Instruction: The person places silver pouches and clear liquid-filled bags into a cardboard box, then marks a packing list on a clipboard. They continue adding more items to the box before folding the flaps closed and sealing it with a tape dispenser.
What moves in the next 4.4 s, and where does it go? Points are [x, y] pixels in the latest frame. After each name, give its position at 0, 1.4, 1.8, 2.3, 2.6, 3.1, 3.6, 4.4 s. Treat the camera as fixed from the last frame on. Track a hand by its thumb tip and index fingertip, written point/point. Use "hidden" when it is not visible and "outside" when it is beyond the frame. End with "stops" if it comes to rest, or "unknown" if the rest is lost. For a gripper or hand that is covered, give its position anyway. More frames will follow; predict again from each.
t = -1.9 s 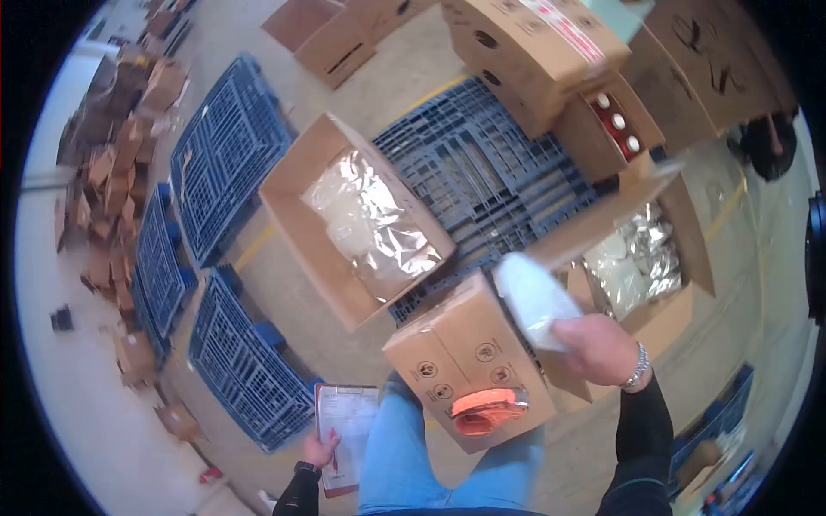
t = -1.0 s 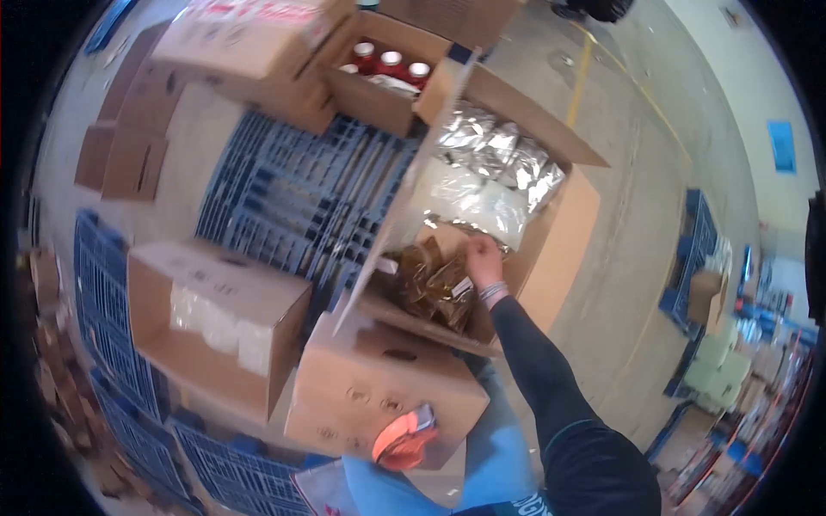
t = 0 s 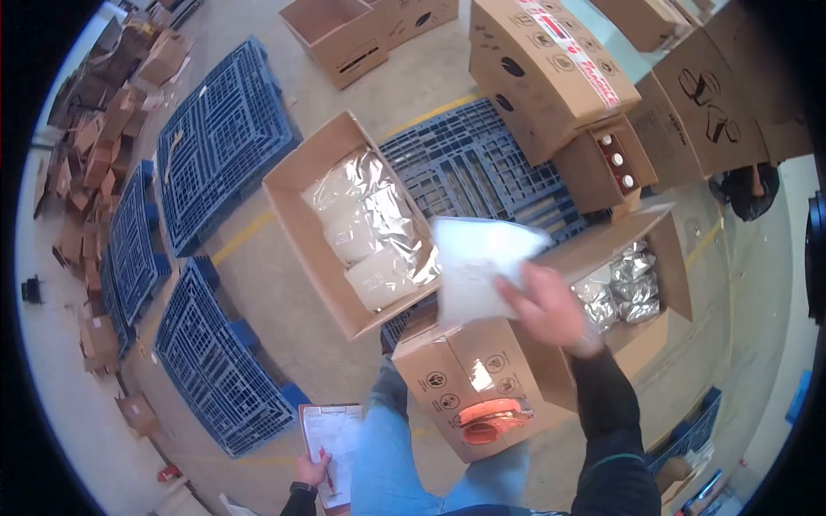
clipboard with packing list: [334, 451] [336, 437] [341, 453] [326, 461] [326, 456] [339, 431] [345, 433] [320, 460]
clear liquid-filled bag: [480, 264] hidden [415, 257] stops
clear liquid-filled bag: hidden [586, 259] [612, 304] [360, 222] [383, 216] stops
clear liquid-filled bag: [554, 273] [554, 273] hidden hidden hidden [554, 273] [589, 289] [349, 169]
left hand: [329, 457]/[321, 449] [342, 462]/[327, 453] [338, 459]/[328, 453] [324, 469]/[318, 462] [326, 465]/[318, 459] [343, 454]/[327, 450] [347, 457]/[333, 451] [319, 470]/[309, 463]
right hand: [504, 286]/[510, 284] [592, 270]/[591, 278] [612, 303]/[620, 319] [377, 212]/[390, 214] [505, 223]/[510, 215] [565, 287]/[573, 284] [591, 296]/[593, 298] [372, 139]/[390, 130]

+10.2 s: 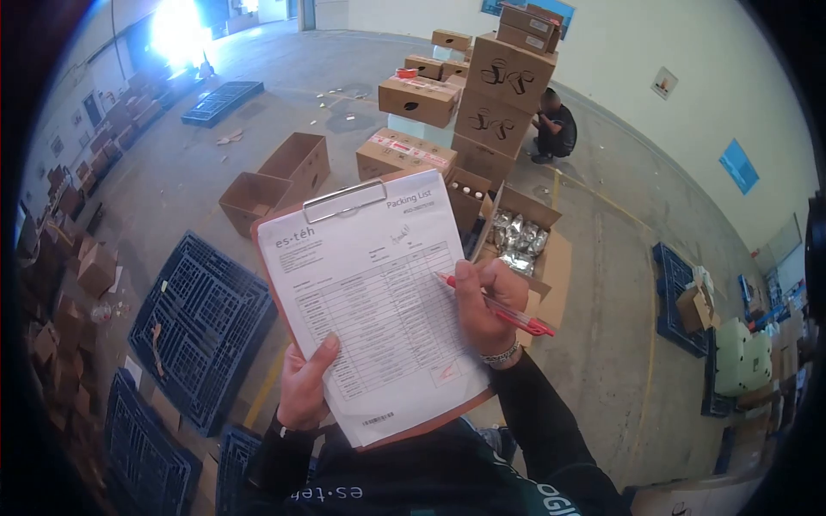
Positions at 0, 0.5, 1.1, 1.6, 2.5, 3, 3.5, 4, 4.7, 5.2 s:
cardboard box with handling symbols: [431, 262] [431, 262] [431, 262] [431, 262] [301, 241] [314, 243] [351, 203] [358, 189] [383, 139] [367, 121]
clipboard with packing list: [377, 308] [360, 305] [430, 303] [472, 297] stops
red pen: [497, 306] [562, 300] [488, 340] [485, 293] [481, 301] stops
orange tape dispenser with fragile tape: [407, 72] [407, 72] [407, 72] [407, 72] [407, 72] [407, 72] [407, 72] [407, 72] [405, 71] [365, 115]
left hand: [333, 340]/[343, 314] [309, 335]/[310, 314] [415, 278]/[418, 282] [455, 285]/[445, 272] [135, 147]/[204, 98] [170, 157]/[202, 128] [259, 128]/[268, 121] [352, 71]/[357, 71] [402, 75]/[403, 73] [360, 106]/[358, 111]
right hand: [457, 267]/[465, 289] [548, 257]/[536, 268] [486, 346]/[488, 345] [481, 300]/[486, 292] [358, 301]/[378, 293] [338, 283]/[353, 283] [352, 211]/[362, 218] [376, 185]/[382, 196] [369, 123]/[375, 134] [353, 112]/[369, 107]

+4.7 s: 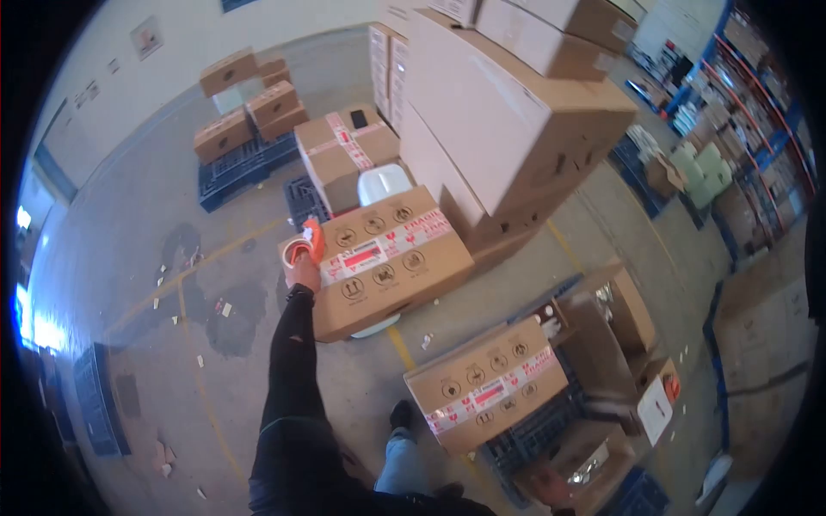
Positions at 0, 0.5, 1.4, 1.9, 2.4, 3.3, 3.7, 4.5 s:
cardboard box with handling symbols: [578, 467] [625, 504] [604, 484] [583, 487] [587, 488] [566, 481] [571, 476] [573, 479]
orange tape dispenser with fragile tape: [305, 246] [528, 485] outside outside outside outside [550, 504] [553, 505]
left hand: [316, 265]/[307, 255] [522, 496]/[515, 495] [567, 483]/[559, 467] [534, 489]/[528, 486] [596, 473]/[608, 460] [562, 486]/[567, 468] [573, 474]/[571, 463] [572, 467]/[585, 445]
right hand: [532, 477]/[540, 467] [541, 511]/[564, 493] outside/[562, 514] outside [520, 512]/[534, 504] outside/[589, 508] [553, 496]/[560, 483] [556, 496]/[561, 484]

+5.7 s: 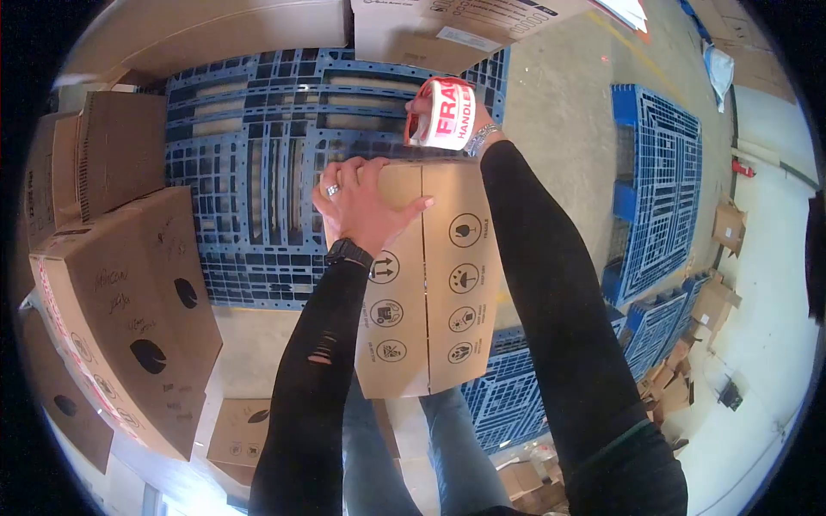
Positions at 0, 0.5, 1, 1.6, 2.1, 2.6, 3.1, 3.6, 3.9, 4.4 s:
cardboard box with handling symbols: [416, 273] [424, 283] [436, 303] [444, 316] [424, 291] [410, 280] [424, 283] [441, 319] [418, 289] [408, 268]
orange tape dispenser with fragile tape: [440, 114] [446, 200] [435, 408] [421, 397] [479, 221] [408, 116] [422, 391] [413, 406] [434, 407] [453, 399]
left hand: [428, 203]/[386, 163] [410, 219]/[382, 172] [454, 303]/[458, 267] [461, 304]/[465, 270] [369, 180]/[356, 164] [367, 180]/[355, 167] [369, 177]/[354, 159] [433, 358]/[441, 325] [414, 412]/[401, 393] [367, 370]/[376, 362]
right hand: [407, 114]/[417, 113] [421, 172]/[441, 164] [430, 393]/[424, 380] [424, 391]/[421, 381] [446, 228]/[440, 212] [382, 115]/[386, 111] [424, 369]/[415, 353] [412, 393]/[410, 382] [433, 393]/[436, 378] [447, 387]/[473, 354]

